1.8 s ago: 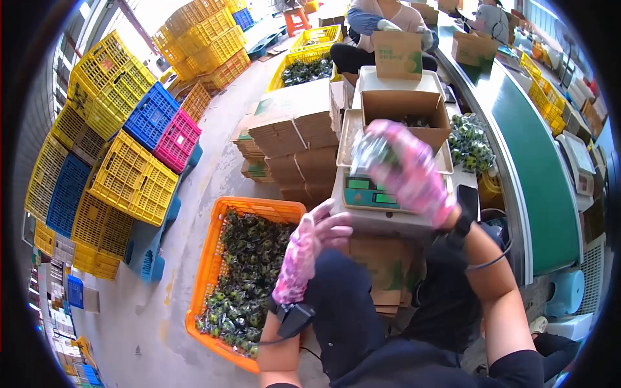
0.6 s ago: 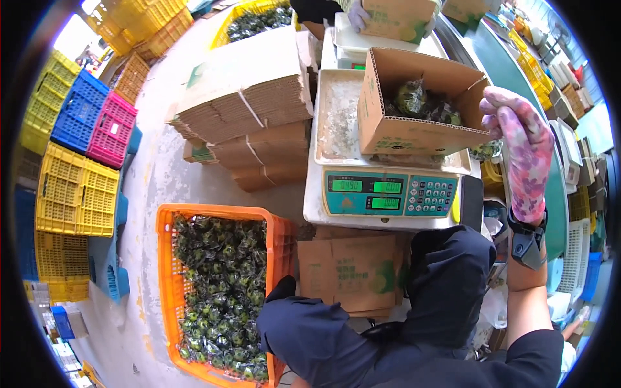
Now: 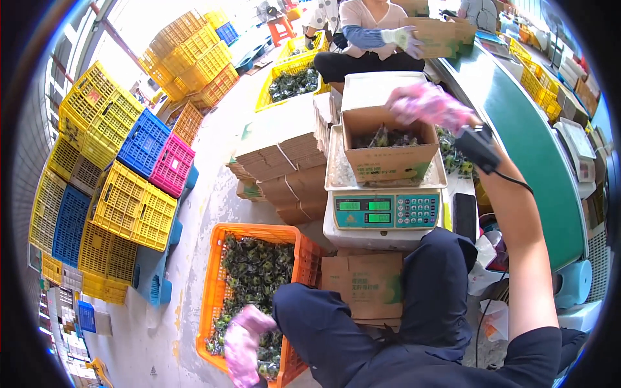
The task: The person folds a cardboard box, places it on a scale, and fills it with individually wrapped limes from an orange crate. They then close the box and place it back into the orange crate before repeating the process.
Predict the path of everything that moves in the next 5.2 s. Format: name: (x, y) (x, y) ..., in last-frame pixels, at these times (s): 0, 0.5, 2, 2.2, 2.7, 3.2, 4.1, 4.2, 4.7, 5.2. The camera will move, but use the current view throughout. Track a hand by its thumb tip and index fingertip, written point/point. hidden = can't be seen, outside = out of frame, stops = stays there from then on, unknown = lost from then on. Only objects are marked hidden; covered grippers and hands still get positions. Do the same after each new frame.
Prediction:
printed cardboard box: (390, 144) (390, 144) (525, 177) (556, 189) (506, 110) stops
printed cardboard box: (363, 285) (363, 285) (363, 285) (363, 285) (372, 288) (336, 303) (363, 316) (357, 316) (372, 305) (368, 306)
left hand: (250, 322)/(268, 313) (320, 141)/(328, 143) (345, 250)/(344, 246) (332, 289)/(316, 288) (343, 287)/(331, 287) (346, 302)/(332, 291) (355, 306)/(324, 299) (351, 313)/(323, 306) (370, 331)/(359, 333) (394, 309)/(360, 294)
right hand: (399, 107)/(388, 109) (446, 131)/(436, 119) (554, 184)/(549, 178) (575, 191)/(567, 191) (523, 215)/(530, 201) (375, 319)/(361, 297) (368, 312)/(356, 288) (367, 303)/(354, 278) (377, 271)/(360, 266) (355, 283)/(350, 274)

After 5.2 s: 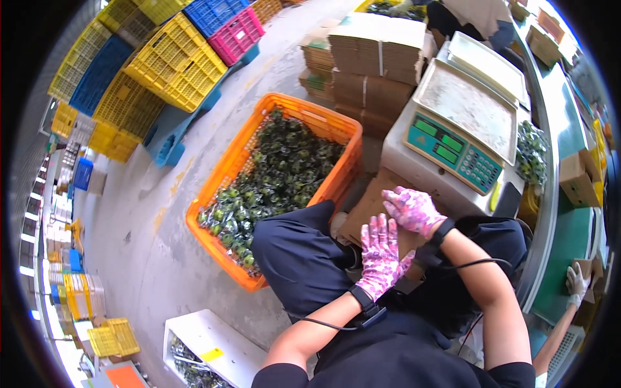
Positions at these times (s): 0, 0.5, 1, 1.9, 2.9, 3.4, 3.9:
printed cardboard box: (400, 233) (368, 195) (257, 171) (251, 173) (259, 181) (223, 195) (226, 192)
left hand: (417, 251)/(396, 218) (397, 202)/(364, 160) (262, 191)/(243, 191) (259, 197)/(248, 195) (253, 202)/(248, 197) (240, 210)/(247, 198) (235, 211)/(244, 196)
right hand: (393, 205)/(390, 195) (390, 122)/(384, 106) (318, 143)/(319, 133) (332, 167)/(325, 164) (287, 164)/(295, 170) (282, 146)/(288, 130) (305, 181)/(303, 157)

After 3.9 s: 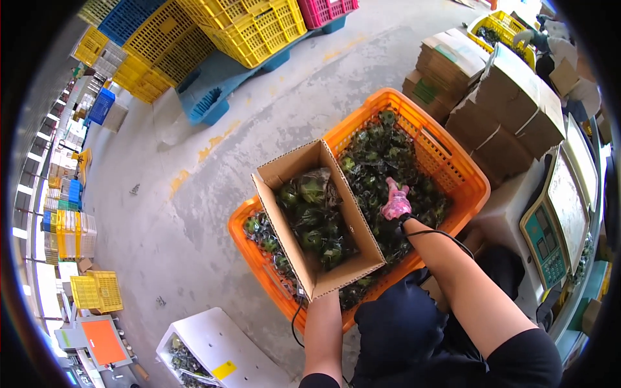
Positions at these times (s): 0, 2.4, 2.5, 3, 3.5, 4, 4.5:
printed cardboard box: (317, 218) (593, 225) (593, 225) (593, 225) (593, 225) (590, 230) (594, 230)
plastic-wrapped lime: hidden hidden (401, 205) (600, 207) (601, 209) hidden hidden
left hand: (303, 227)/(317, 209) (363, 252)/(359, 249) (414, 205)/(409, 198) unknown

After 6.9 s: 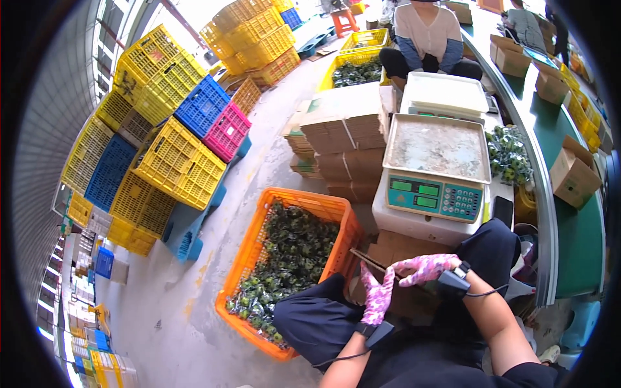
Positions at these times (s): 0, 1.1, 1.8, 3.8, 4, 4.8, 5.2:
printed cardboard box: (388, 276) (404, 277) (365, 250) (275, 279) (280, 272) (279, 274) (271, 268)
left hand: (390, 270)/(360, 263) (423, 286)/(403, 263) (372, 249)/(329, 232) (266, 286)/(259, 293) (268, 283)/(260, 292) (267, 283)/(259, 293) (262, 278)/(266, 275)
right hand: (401, 285)/(393, 268) (395, 247)/(391, 240) (377, 188)/(369, 175) (278, 241)/(278, 243) (282, 223)/(281, 213) (284, 240)/(285, 240) (255, 251)/(256, 259)

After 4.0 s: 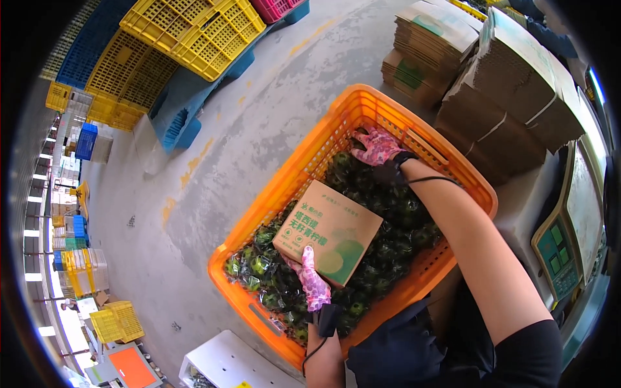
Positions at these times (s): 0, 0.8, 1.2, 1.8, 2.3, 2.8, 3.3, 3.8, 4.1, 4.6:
printed cardboard box: (328, 233) (321, 230) (318, 229) (409, 249) (594, 213) (595, 207) hidden hidden hidden hidden
left hand: (305, 248)/(281, 247) (301, 245)/(278, 244) (302, 248)/(302, 231) (484, 256)/(487, 233) (569, 204)/(575, 204) (562, 155)/(555, 155) (558, 154)/(547, 132) (558, 159)/(548, 138) (550, 169)/(541, 154) (597, 175)/(585, 146)
right hand: (351, 146)/(352, 128) (345, 176)/(341, 171) (309, 202)/(299, 209) (420, 195)/(426, 110) unknown

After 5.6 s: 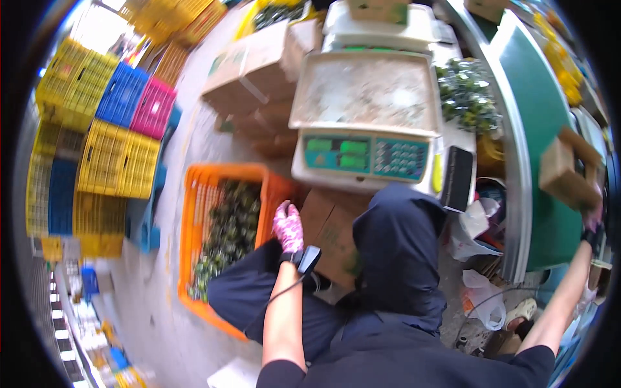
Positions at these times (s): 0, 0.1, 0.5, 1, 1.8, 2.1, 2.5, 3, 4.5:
printed cardboard box: (572, 172) (562, 171) (532, 239) stops
printed cardboard box: (330, 235) (330, 235) (326, 241) (315, 247) (319, 263) (333, 267) (326, 260) (306, 254) (208, 255)
left hand: (291, 205)/(286, 201) (294, 225)/(284, 222) (296, 237)/(285, 245) (278, 227)/(265, 225) (334, 249)/(295, 239) (345, 298)/(336, 283) (337, 248)/(321, 226) (356, 231)/(317, 209) (218, 262)/(218, 267)
right hand: (589, 186)/(590, 178) (579, 181)/(583, 176) (552, 182)/(566, 177) (343, 261)/(324, 236) (341, 221)/(327, 197) (350, 196)/(335, 184) (327, 217)/(323, 208) (307, 213)/(300, 202) (242, 200)/(252, 193)

